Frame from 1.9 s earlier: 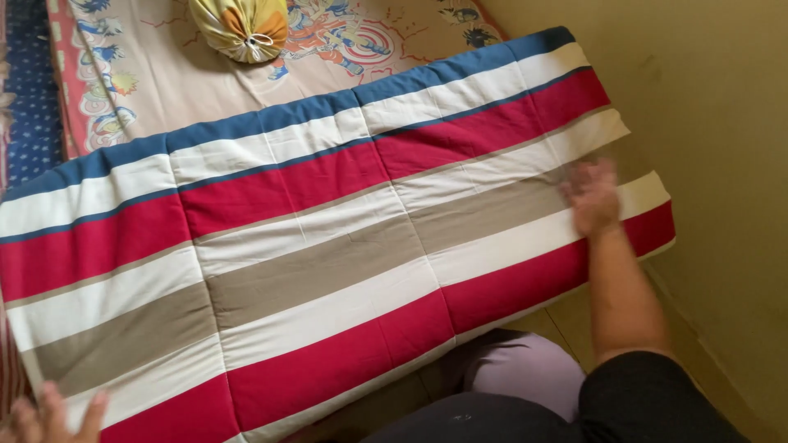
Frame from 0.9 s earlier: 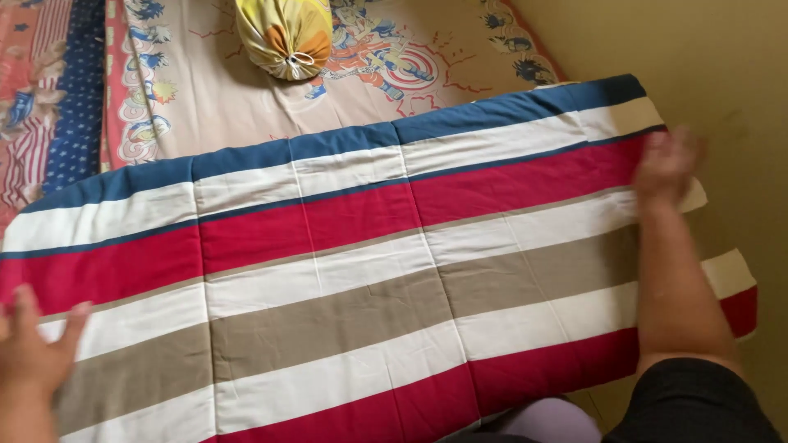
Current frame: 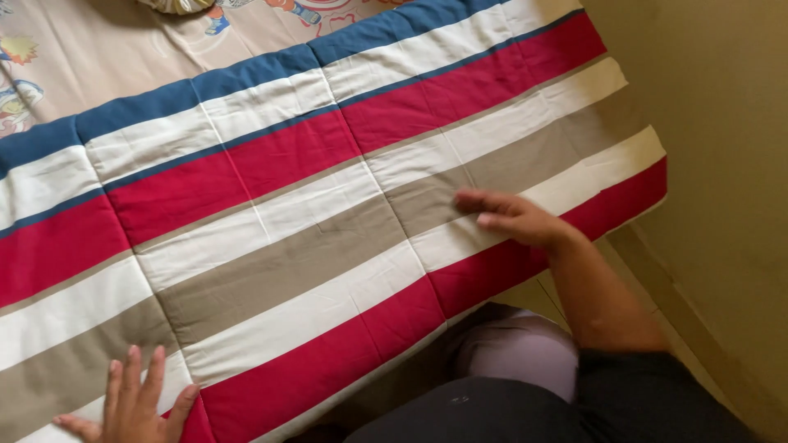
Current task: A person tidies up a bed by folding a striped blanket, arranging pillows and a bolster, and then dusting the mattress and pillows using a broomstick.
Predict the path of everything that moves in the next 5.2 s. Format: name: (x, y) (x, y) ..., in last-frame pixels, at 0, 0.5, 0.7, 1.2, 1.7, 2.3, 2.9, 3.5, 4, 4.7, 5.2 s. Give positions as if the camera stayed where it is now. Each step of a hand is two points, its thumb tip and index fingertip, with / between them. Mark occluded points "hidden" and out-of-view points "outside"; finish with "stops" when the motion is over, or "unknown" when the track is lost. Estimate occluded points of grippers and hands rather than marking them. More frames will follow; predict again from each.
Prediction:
striped folded blanket: (277, 246) (274, 230) (276, 224) (285, 250) stops
right hand: (481, 223)/(458, 195) (618, 166)/(607, 182) (622, 146)/(668, 134) (539, 118)/(578, 86) (388, 218)/(388, 177) (445, 159)/(465, 128) (478, 139)/(503, 113) (345, 328)/(317, 292) (347, 257)/(335, 216) (419, 166)/(429, 130) (410, 212)/(397, 171)

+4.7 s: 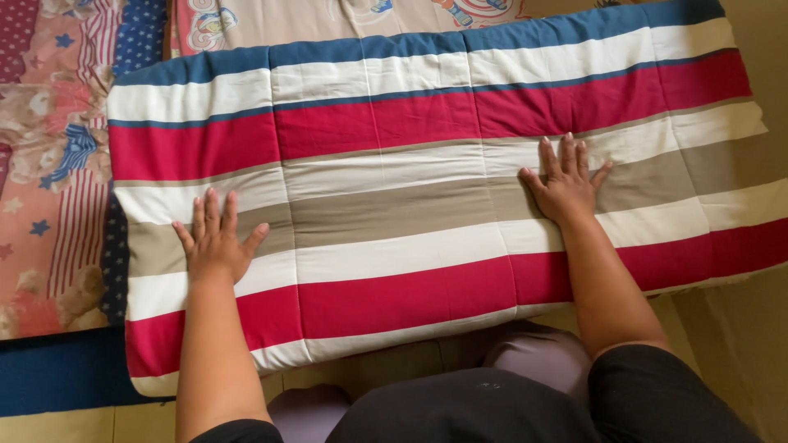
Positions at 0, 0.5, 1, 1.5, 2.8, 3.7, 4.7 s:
left hand: (265, 223)/(230, 195) (249, 223)/(212, 198) (244, 221)/(208, 194) (280, 212)/(271, 181) (205, 311)/(167, 277) (194, 348)/(171, 353) outside
right hand: (523, 168)/(543, 139) (501, 205)/(501, 166) (686, 167)/(732, 172) (432, 223)/(429, 179) (645, 180)/(682, 168) (332, 384)/(292, 368) (265, 216)/(298, 145)

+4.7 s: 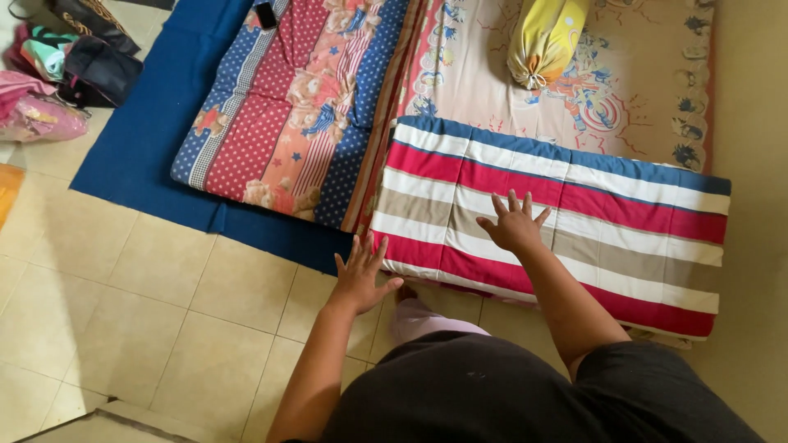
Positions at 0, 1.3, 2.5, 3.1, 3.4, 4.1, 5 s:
left hand: (403, 278)/(386, 236) (300, 49)/(308, 36) (298, 34)/(314, 10) outside outside outside (423, 23)/(442, 27)
right hand: (481, 217)/(493, 196) (420, 82)/(449, 82) (402, 61)/(432, 65) (434, 12)/(457, 23) outside (450, 17)/(467, 38) (407, 97)/(424, 107)

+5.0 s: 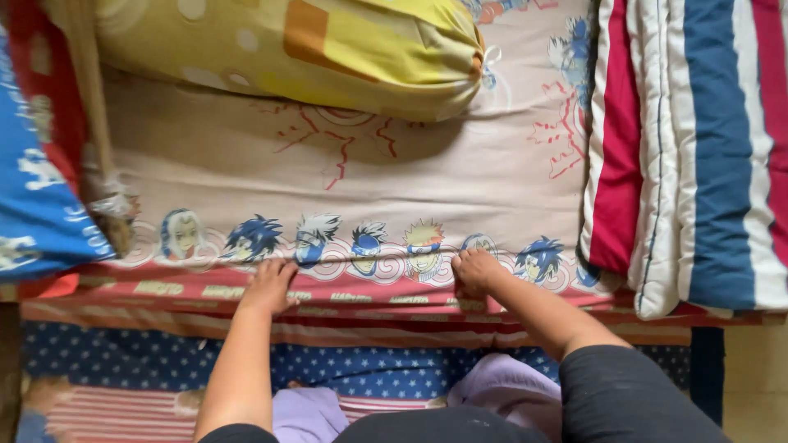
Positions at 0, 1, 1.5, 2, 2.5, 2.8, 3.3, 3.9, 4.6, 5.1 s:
left hand: (298, 302)/(296, 266) (309, 276)/(313, 273) (319, 293)/(336, 285) (331, 300)/(329, 300) (261, 270)/(247, 273) (222, 292)/(212, 271) (210, 285)/(204, 284) (251, 263)/(238, 259) (304, 278)/(297, 269) (355, 286)/(374, 272)
right hand: (457, 298)/(461, 267) (502, 269)/(497, 263) (528, 294)/(529, 287) (536, 303)/(527, 300) (421, 280)/(426, 255) (353, 271)/(357, 255) (350, 276)/(352, 271) (334, 292)/(350, 302) (423, 299)/(434, 281) (463, 283)/(466, 285)

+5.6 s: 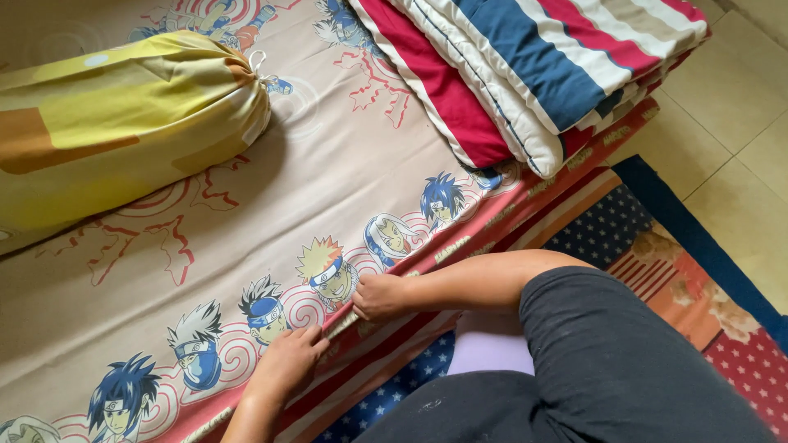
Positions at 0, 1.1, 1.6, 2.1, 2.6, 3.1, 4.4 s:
stick broom: outside outside outside outside outside (138, 48) outside
left hand: (315, 357)/(321, 349) (180, 432)/(170, 412) (172, 418)/(151, 418) (26, 430)/outside (246, 301)/(246, 292) (363, 236)/(368, 230) outside
right hand: (361, 307)/(365, 303) (289, 357)/(274, 335) (290, 374)/(270, 356) (255, 404)/(260, 379) (273, 297)/(233, 287) (320, 212)/(312, 199) outside/(739, 14)

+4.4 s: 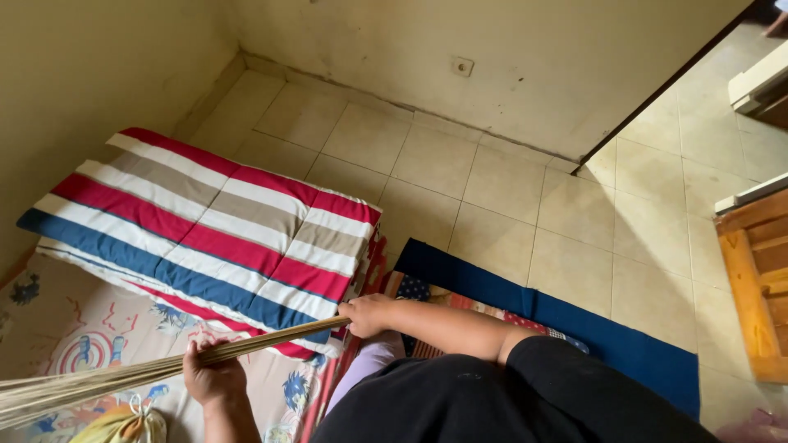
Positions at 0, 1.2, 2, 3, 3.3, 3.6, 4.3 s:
stick broom: (172, 365) (258, 202) (295, 149) (188, 153) (215, 163) (257, 188) (246, 264)
left hand: (190, 343)/(196, 347) (256, 244)/(251, 242) (274, 218)/(258, 236) (278, 254)/(277, 275) (331, 234)/(339, 254) (321, 198)/(326, 220) (323, 273)/(329, 301)
right hand: (349, 326)/(343, 316) (365, 183)/(361, 182) (367, 123)/(359, 128) (256, 117)/(255, 119) (251, 130)/(251, 127) (263, 148)/(260, 143) (250, 218)/(246, 215)

